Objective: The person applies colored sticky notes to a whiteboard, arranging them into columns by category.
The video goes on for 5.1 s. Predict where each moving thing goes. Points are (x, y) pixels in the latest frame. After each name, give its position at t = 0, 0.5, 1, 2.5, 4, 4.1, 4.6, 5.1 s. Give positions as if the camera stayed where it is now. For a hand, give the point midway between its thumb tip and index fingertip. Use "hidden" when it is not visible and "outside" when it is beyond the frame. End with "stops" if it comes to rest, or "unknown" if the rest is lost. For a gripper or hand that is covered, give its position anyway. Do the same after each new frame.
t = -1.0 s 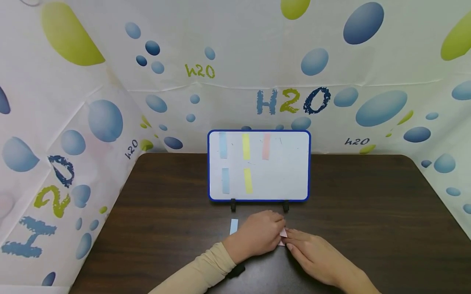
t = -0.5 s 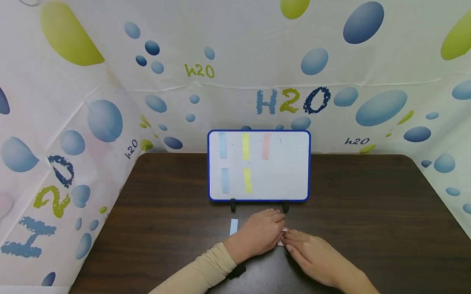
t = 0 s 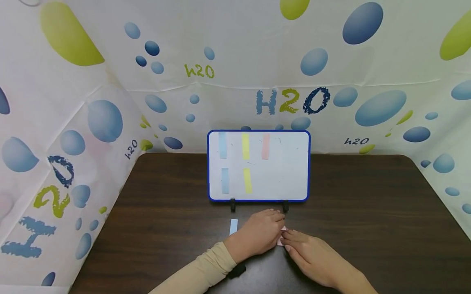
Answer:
pink sticky note: (283, 229) (281, 226) (281, 221) (280, 210) (272, 184) stops
left hand: (276, 227) (275, 221) (275, 216) (275, 206) (264, 180) stops

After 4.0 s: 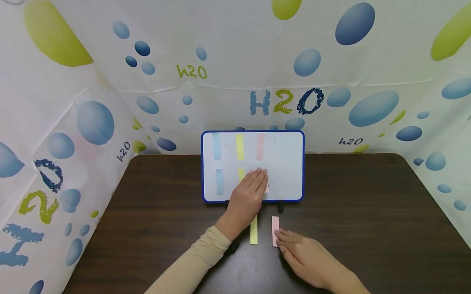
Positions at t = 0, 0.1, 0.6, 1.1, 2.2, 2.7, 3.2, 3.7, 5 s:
right hand: (271, 241) (271, 241) (271, 241) (271, 243) (277, 222) (284, 206) stops

